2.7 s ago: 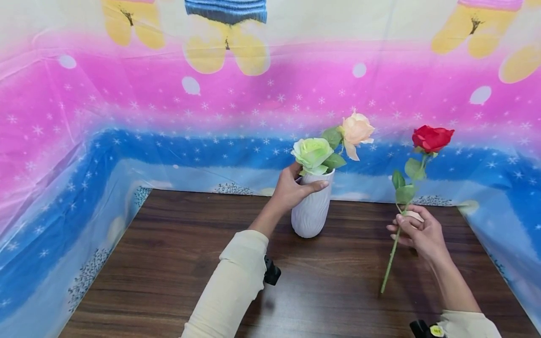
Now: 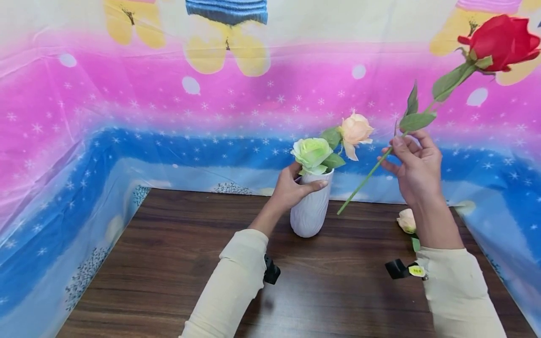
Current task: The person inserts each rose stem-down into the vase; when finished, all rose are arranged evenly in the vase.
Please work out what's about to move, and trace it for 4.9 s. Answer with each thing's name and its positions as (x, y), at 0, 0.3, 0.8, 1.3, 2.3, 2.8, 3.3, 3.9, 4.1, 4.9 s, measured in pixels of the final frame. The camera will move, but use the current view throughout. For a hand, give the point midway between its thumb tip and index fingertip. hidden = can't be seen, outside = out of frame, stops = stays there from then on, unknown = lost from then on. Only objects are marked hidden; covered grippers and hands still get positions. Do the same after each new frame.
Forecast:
red rose: (433, 103) (452, 85) (457, 77) (397, 88) (370, 124) (368, 131) (340, 146) stops
right hand: (386, 134) (399, 114) (398, 103) (352, 122) (330, 149) (346, 138) (325, 150) (333, 160) (342, 167) (389, 203)

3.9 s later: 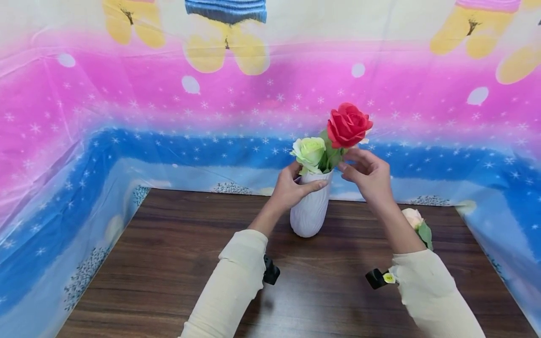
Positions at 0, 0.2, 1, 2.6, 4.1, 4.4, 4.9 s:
peach rose: (422, 232) (422, 232) (422, 232) (422, 248) (409, 210) (407, 204) (406, 188)
right hand: (333, 159) (342, 167) (389, 203) (409, 258) (395, 224) (391, 219) (386, 204)

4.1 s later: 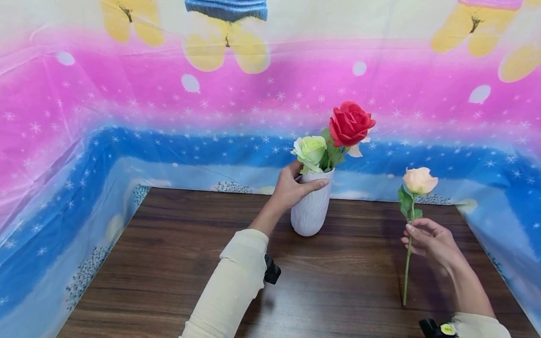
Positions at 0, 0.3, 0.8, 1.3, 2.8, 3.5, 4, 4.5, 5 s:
peach rose: (412, 212) (410, 207) (410, 192) (409, 177) (435, 131) (445, 110) (401, 111) (356, 129) (338, 147)
right hand: (396, 223) (392, 218) (388, 203) (384, 189) (395, 145) (403, 123) (365, 131) (327, 152) (317, 165)

